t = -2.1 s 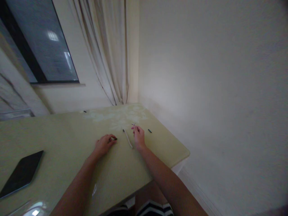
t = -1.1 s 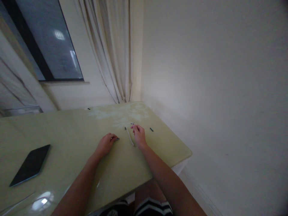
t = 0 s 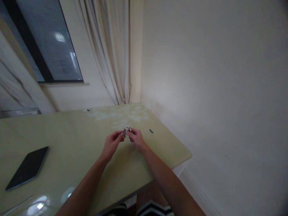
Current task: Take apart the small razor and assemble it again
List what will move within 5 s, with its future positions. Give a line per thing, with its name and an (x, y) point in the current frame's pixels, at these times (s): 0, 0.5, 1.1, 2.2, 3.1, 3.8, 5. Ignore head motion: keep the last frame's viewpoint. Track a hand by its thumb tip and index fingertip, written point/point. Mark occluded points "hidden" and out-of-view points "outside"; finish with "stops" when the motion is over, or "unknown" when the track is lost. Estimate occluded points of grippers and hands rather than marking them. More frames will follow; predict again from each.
black and silver razor handle: (131, 131) (131, 132) (131, 131) (131, 132) (133, 131) (130, 132) (127, 136)
right hand: (126, 132)/(127, 134) (126, 132)/(127, 135) (126, 133)/(127, 135) (125, 133)/(126, 136) (126, 131)/(128, 134) (125, 132)/(124, 135) (125, 133)/(121, 140)

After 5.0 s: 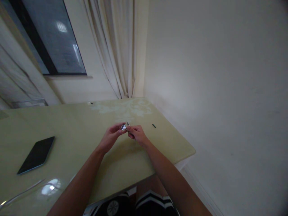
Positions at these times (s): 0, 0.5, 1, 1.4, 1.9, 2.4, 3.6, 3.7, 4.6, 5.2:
black and silver razor handle: (130, 130) (130, 131) (130, 131) (131, 131) (132, 130) (141, 121) (162, 122) (162, 123) (162, 124) (161, 126)
small razor blade cartridge: (124, 128) (124, 128) (124, 127) (125, 127) (124, 127) (135, 119) (158, 120) stops
small razor blade cartridge: (154, 126) (154, 126) (154, 126) (154, 126) (154, 126) hidden (154, 126) (153, 125) (135, 129) (121, 133)
white toothbrush with dark bristles: (132, 132) (132, 132) (132, 132) (132, 132) (132, 132) (132, 132) hidden hidden (155, 118) (131, 124)
left hand: (124, 130)/(125, 124) (124, 131)/(124, 125) (125, 130)/(125, 125) (125, 130)/(125, 125) (125, 130)/(125, 125) (126, 129)/(125, 121) (155, 128)/(152, 124) (154, 127)/(152, 126) (144, 131)/(144, 132) (124, 132)/(123, 133)
right hand: (128, 126)/(123, 133) (128, 127)/(124, 134) (128, 126)/(124, 134) (129, 125)/(124, 132) (126, 128)/(125, 133) (137, 121)/(138, 122) (164, 114)/(160, 120) (163, 115)/(159, 121) (154, 119)/(151, 125) (129, 121)/(128, 126)

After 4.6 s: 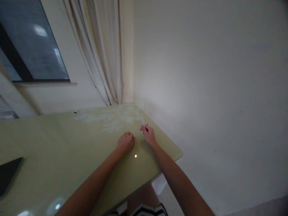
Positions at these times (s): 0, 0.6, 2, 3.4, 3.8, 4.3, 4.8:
small razor blade cartridge: (124, 138) (107, 144) (114, 139) (109, 137) (106, 136) (107, 136) (107, 138)
white toothbrush with dark bristles: (144, 124) (119, 132) (120, 131) (123, 131) (117, 137) stops
left hand: (134, 138)/(133, 140) (111, 142)/(110, 143) (115, 142)/(114, 135) (112, 140)/(109, 134) (109, 138)/(107, 132) stops
right hand: (142, 125)/(140, 131) (117, 129)/(116, 134) (115, 135)/(117, 138) (122, 126)/(115, 136) (116, 135)/(116, 145) stops

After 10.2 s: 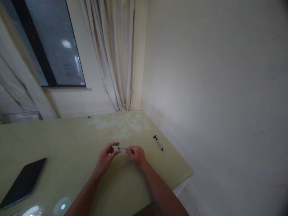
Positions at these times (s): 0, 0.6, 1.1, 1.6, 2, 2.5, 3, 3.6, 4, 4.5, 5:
black and silver razor handle: (158, 143) (158, 143) (158, 143) (158, 143) (158, 143) (158, 143) (158, 143) (149, 139) (148, 141) (134, 140) (113, 148)
small razor blade cartridge: (154, 137) (154, 137) (154, 137) (154, 137) (154, 137) (154, 137) (154, 137) (145, 136) (144, 136) (130, 136) (111, 140)
small razor blade cartridge: (118, 147) (118, 148) (116, 148) (117, 150) (117, 149) (121, 151) (146, 143) (142, 144) (136, 145) (104, 149) (103, 150)
white toothbrush with dark bristles: (127, 149) (127, 149) (126, 155) (126, 156) (135, 147) (149, 142) (164, 142) (155, 143) stops
left hand: (120, 149)/(118, 144) (120, 151)/(118, 145) (119, 149)/(117, 144) (120, 150)/(117, 144) (120, 149)/(117, 144) (125, 151)/(123, 146) (148, 145)/(145, 142) (143, 145)/(142, 142) (137, 146)/(136, 144) (104, 152)/(104, 148) (104, 151)/(103, 148)
right hand: (127, 148)/(130, 155) (125, 149)/(129, 154) (125, 147)/(128, 152) (125, 147)/(129, 151) (134, 139)/(134, 142) (148, 135)/(146, 133) (162, 139)/(160, 139) (148, 139)/(149, 140) (153, 139)/(152, 139) (134, 141)/(135, 142) (123, 139)/(125, 141)

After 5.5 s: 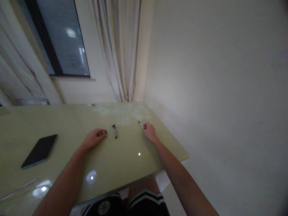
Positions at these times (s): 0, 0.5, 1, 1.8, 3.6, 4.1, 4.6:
black and silver razor handle: (115, 131) (115, 131) (114, 130) (132, 135) (147, 127) (138, 132) (136, 132)
small razor blade cartridge: (113, 125) (113, 125) (112, 125) (125, 130) hidden (146, 128) (146, 128)
small razor blade cartridge: (106, 133) (106, 133) (105, 133) (105, 133) (104, 134) (123, 131) (127, 133)
white toothbrush with dark bristles: (144, 127) (125, 129) stops
left hand: (107, 135)/(106, 132) (106, 133)/(105, 132) (116, 133)/(113, 137) (126, 131)/(126, 127) (107, 134)/(104, 130) (125, 132)/(123, 128) (129, 135)/(128, 130)
right hand: (145, 129)/(143, 127) (123, 132)/(125, 127) (131, 129)/(131, 129) (129, 130)/(126, 136) (150, 118)/(146, 124) (131, 129)/(130, 131) (128, 133)/(127, 133)

